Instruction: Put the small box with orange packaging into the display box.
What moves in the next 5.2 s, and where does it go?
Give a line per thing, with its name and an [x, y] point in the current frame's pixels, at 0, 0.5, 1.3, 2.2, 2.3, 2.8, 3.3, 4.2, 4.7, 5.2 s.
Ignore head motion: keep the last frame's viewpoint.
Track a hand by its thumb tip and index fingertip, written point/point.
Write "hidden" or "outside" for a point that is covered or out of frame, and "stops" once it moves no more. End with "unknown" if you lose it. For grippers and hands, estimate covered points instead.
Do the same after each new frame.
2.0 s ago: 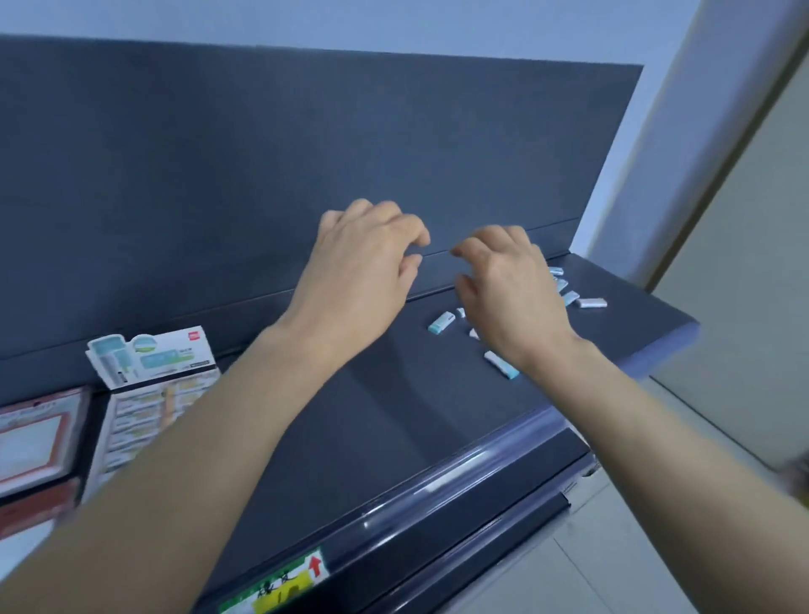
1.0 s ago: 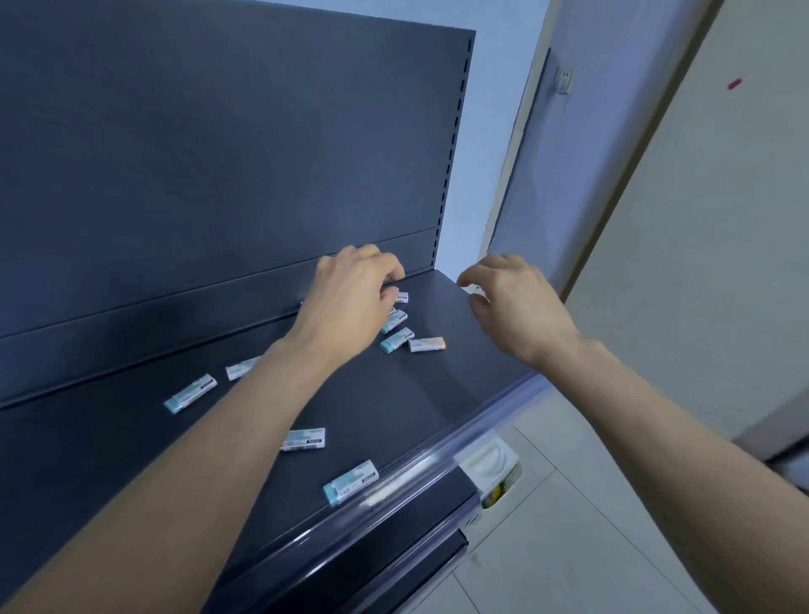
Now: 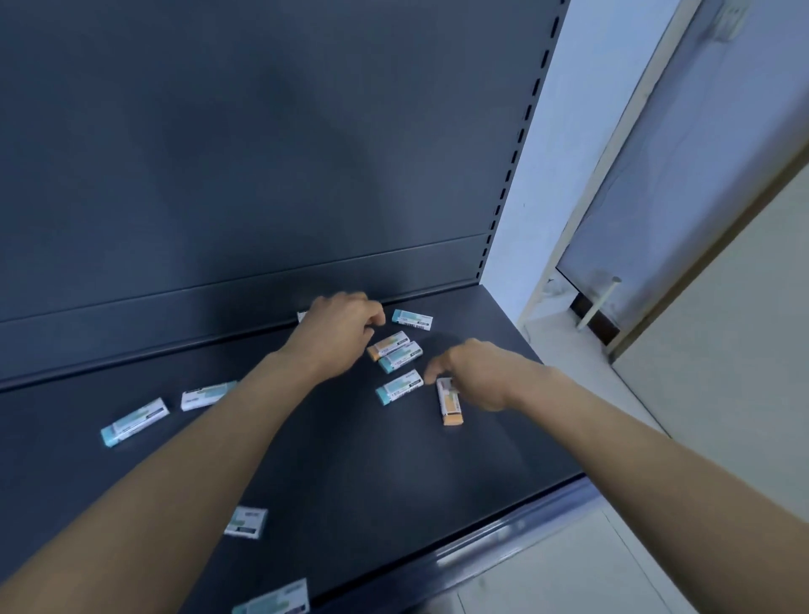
small orange and white box: [450, 401] [451, 400] [449, 322] outside hidden hidden outside outside outside outside
small orange and white box: [389, 344] [394, 348] [398, 373] hidden hidden hidden outside outside outside outside
left hand: [368, 324]/[380, 319] [387, 337]/[405, 334] [400, 375]/[393, 366] unknown
right hand: [459, 379]/[422, 379] [458, 402]/[442, 394] [452, 327]/[441, 320] unknown

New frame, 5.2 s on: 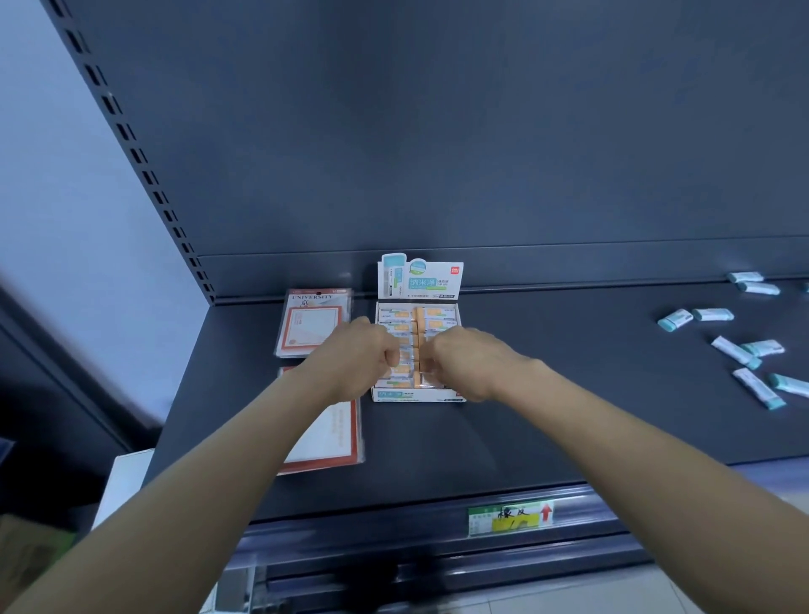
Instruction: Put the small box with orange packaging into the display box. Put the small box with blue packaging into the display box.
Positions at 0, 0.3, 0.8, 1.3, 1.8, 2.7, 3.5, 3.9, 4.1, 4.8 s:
small blue and white box: [758, 389] [758, 389] [758, 389] [758, 389] [758, 389] [754, 376] [449, 293] [403, 307] stops
small blue and white box: [790, 385] [790, 385] [790, 385] [790, 385] [790, 385] [789, 386] [546, 258] [466, 278] [450, 294] [438, 310]
left hand: [385, 358]/[394, 364] [408, 298]/[420, 303] [488, 290]/[499, 287] [665, 303]/[676, 300] [786, 366]/[790, 359] [753, 381]/[746, 370] [446, 300]/[436, 287] [398, 307]/[400, 295] [400, 310]/[400, 303] [409, 265]/[417, 260]
right hand: [437, 368]/[430, 368] [470, 306]/[464, 304] [552, 307]/[544, 289] [750, 318]/[730, 307] outside outside/[791, 373] [568, 256]/[557, 247] [480, 274]/[470, 266] [466, 291]/[455, 280] [477, 285]/[460, 277]

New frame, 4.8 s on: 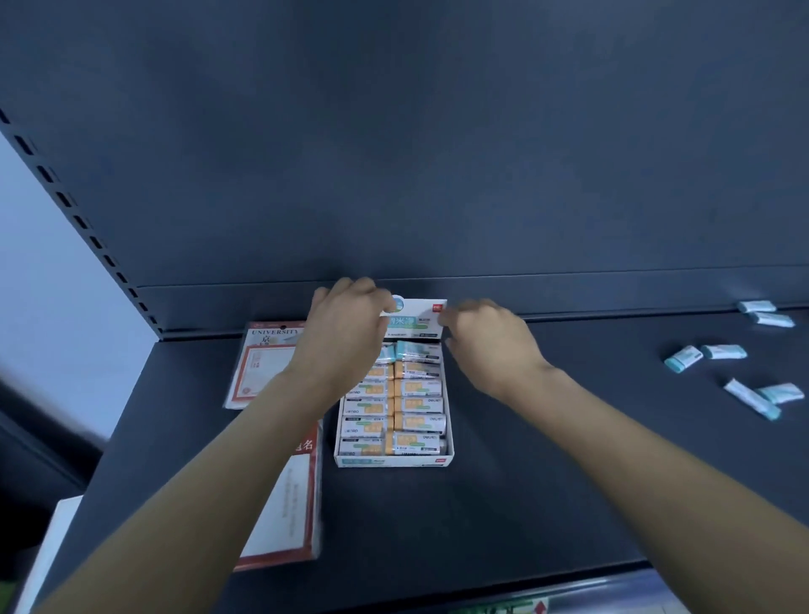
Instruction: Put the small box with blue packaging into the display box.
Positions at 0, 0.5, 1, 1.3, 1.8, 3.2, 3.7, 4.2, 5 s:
small blue and white box: [752, 399] [752, 399] [752, 399] [752, 399] [753, 404] [562, 547] [438, 447] [384, 371] [371, 368]
small blue and white box: [780, 394] [780, 394] [780, 394] [780, 394] [789, 395] [643, 419] [538, 362] [442, 352] [402, 368]
left hand: [383, 305]/[393, 297] [678, 317]/[683, 308] outside [801, 407]/[801, 392] [752, 407]/[745, 394] [555, 564]/[528, 532] [425, 459]/[411, 433] [373, 376]/[366, 350] [368, 365]/[374, 348]
right hand: [463, 327]/[444, 315] [743, 328]/[717, 308] outside outside outside/[789, 392] [647, 405]/[615, 381] [536, 348]/[516, 332] [454, 343]/[436, 328] [433, 364]/[417, 347]

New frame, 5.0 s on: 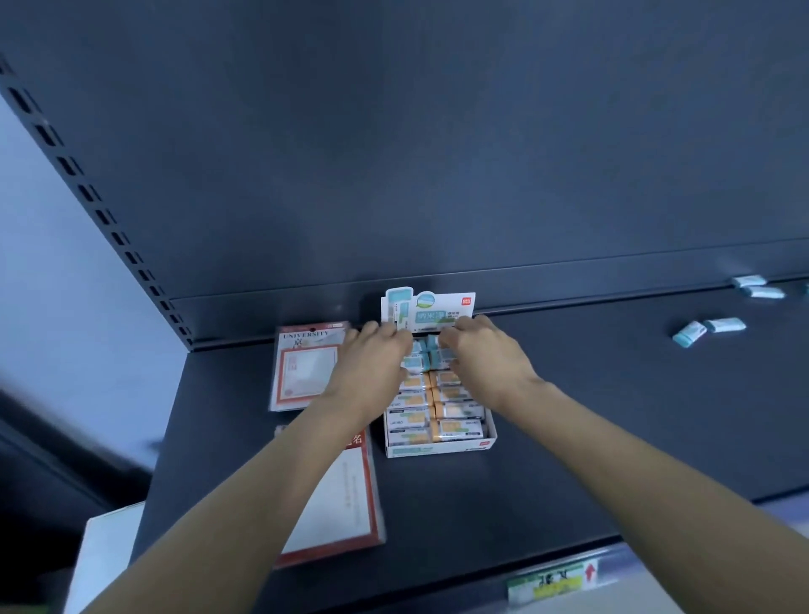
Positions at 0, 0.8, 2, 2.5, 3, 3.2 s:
small blue and white box: [411, 362] [509, 397] hidden hidden hidden hidden
small blue and white box: [442, 360] [545, 389] hidden hidden hidden hidden
left hand: [404, 359]/[408, 343] [758, 312]/[752, 289] outside outside [790, 292]/[774, 283] [785, 296]/[767, 290]
right hand: [466, 355]/[448, 339] outside/[795, 302] outside outside outside outside

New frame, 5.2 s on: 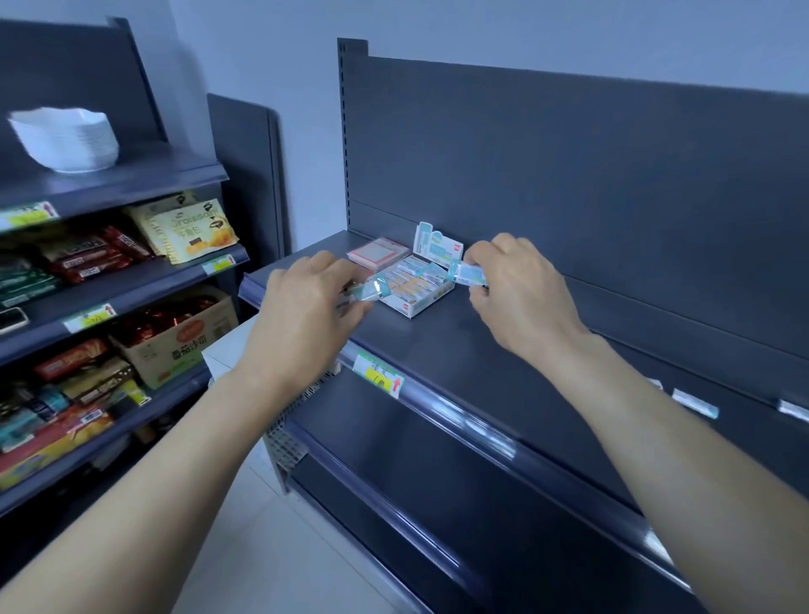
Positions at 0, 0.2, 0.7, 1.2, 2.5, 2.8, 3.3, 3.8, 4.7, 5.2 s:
small blue and white box: [367, 291] [360, 269] [392, 227] [407, 260] hidden [403, 265] stops
small blue and white box: [469, 273] [453, 252] [444, 222] [445, 248] hidden [424, 281] stops
left hand: [367, 300]/[363, 278] [360, 278]/[357, 259] [391, 232]/[393, 222] [406, 262]/[413, 256] [460, 213]/[471, 214] [546, 245]/[560, 247] [793, 393]/outside outside [716, 385]/[724, 382] [697, 407]/[694, 400]
right hand: [487, 272]/[475, 258] [468, 251]/[458, 237] [457, 219]/[449, 211] [452, 245]/[447, 238] [493, 232]/[505, 224] [601, 282]/[619, 270] outside outside outside outside

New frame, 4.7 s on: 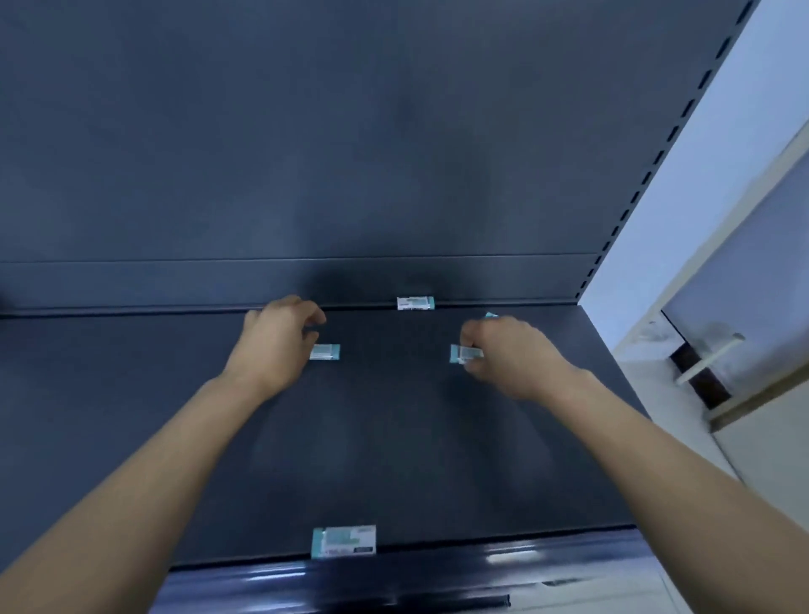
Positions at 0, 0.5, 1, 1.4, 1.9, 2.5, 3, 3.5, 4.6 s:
small blue and white box: [322, 352] [323, 352] [277, 324] outside outside outside outside outside hidden
small blue and white box: [468, 354] [423, 326] [363, 293] outside outside outside outside outside hidden
left hand: [309, 332]/[319, 322] [317, 356]/[319, 346] [262, 329]/[264, 315] outside outside outside outside outside outside/[8, 531]
right hand: [472, 354]/[471, 347] [420, 326]/[420, 316] [360, 295]/[361, 284] outside outside outside outside outside outside/[209, 577]

